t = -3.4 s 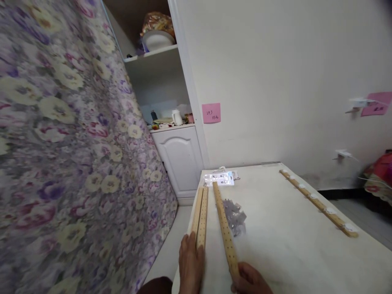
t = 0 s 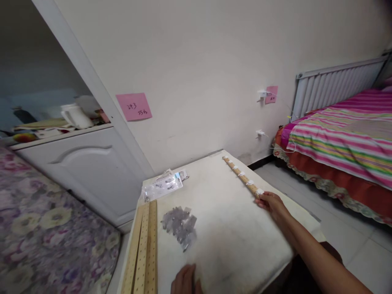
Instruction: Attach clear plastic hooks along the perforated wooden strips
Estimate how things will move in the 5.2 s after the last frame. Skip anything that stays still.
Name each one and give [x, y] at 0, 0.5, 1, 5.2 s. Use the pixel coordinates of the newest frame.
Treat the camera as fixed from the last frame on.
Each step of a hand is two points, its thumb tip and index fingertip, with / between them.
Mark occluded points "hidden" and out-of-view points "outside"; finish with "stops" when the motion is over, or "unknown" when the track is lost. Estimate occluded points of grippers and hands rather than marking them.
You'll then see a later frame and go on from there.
perforated wooden strip: [244, 180] [241, 181] [219, 221] hidden
right hand: [258, 196]/[261, 194] [252, 201]/[256, 199] [237, 259]/[235, 250] unknown

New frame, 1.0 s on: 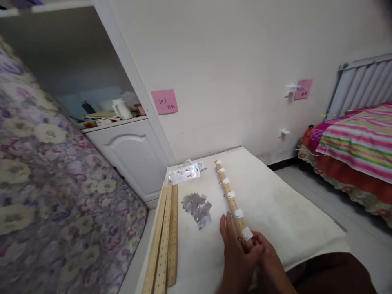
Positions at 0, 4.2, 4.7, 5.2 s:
perforated wooden strip: [233, 205] hidden [168, 248] [164, 245]
left hand: [253, 249]/[227, 217] [196, 254]/[198, 242] [176, 274]/[172, 261] [168, 273]/[169, 254]

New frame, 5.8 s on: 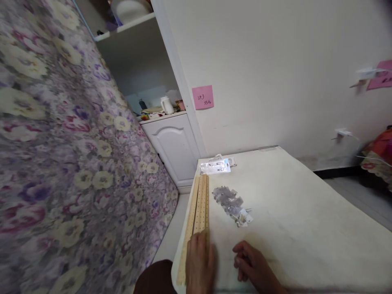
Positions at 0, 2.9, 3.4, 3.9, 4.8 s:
right hand: [235, 258]/[235, 255] [257, 232]/[252, 246] [261, 188]/[245, 213] [264, 179]/[249, 207] [273, 183]/[260, 210]

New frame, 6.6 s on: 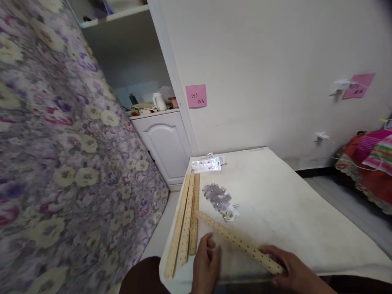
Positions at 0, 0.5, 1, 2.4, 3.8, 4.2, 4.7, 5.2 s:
perforated wooden strip: [242, 243] [279, 244] [275, 241] [281, 246] stops
clear plastic hook with white backing: hidden hidden hidden [229, 206] [222, 225] [217, 225] stops
left hand: [218, 247]/[213, 236] [218, 233]/[212, 219] [217, 233]/[214, 220] [216, 232]/[213, 219] [216, 228]/[218, 233] [217, 237]/[217, 232] stops
right hand: [278, 279]/[259, 252] [307, 257]/[291, 242] [288, 242]/[278, 229] [230, 210]/[231, 204] [223, 222]/[223, 224] [220, 219]/[219, 222] stops

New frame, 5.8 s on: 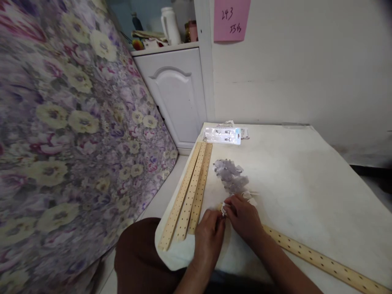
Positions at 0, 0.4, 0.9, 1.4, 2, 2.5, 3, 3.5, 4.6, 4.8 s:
perforated wooden strip: [296, 248] [296, 248] [296, 248] [296, 248] [306, 253] [301, 252] [282, 256] [287, 263] stops
clear plastic hook with white backing: [224, 210] [225, 209] [225, 207] [225, 207] [224, 208] [224, 208] [216, 198] stops
clear plastic hook with white backing: hidden hidden hidden hidden hidden hidden hidden hidden [244, 198] [245, 207]
left hand: [224, 219]/[227, 220] [223, 219]/[225, 222] [222, 219]/[225, 220] [223, 219]/[224, 221] [219, 224]/[219, 220] [218, 224]/[219, 222] [219, 224]/[219, 223] [220, 224]/[220, 225] [220, 224]/[222, 228] [227, 227]/[227, 225]
right hand: [228, 207]/[226, 206] [229, 206]/[225, 205] [228, 208]/[225, 205] [229, 208]/[226, 204] [277, 235]/[278, 224] [288, 252]/[284, 241] [273, 254]/[272, 244] [261, 219]/[256, 217] [248, 199]/[248, 202] [250, 207]/[249, 208]

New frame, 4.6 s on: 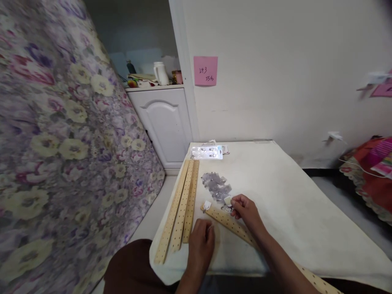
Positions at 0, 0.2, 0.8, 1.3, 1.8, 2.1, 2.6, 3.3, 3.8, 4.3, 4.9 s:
clear plastic hook with white backing: [228, 201] [229, 207] [223, 231] [223, 234] [227, 240] [227, 246] [223, 237] [223, 218] [222, 215] stops
left hand: [211, 227]/[213, 231] [216, 227]/[217, 226] [228, 235]/[221, 228] [225, 241]/[220, 231] [225, 251]/[225, 236] [224, 246]/[225, 240] [220, 236]/[219, 239] [219, 223]/[220, 226] [217, 225]/[220, 226] [218, 223]/[219, 226] [217, 227]/[218, 227]
right hand: [231, 200]/[232, 204] [232, 205]/[232, 208] [233, 235]/[226, 235] [230, 236]/[228, 238] [229, 238]/[229, 238] [229, 242]/[223, 239] [225, 246]/[225, 232] [229, 220]/[221, 214] [230, 219]/[221, 209] [229, 219]/[223, 213] [228, 219]/[223, 213]

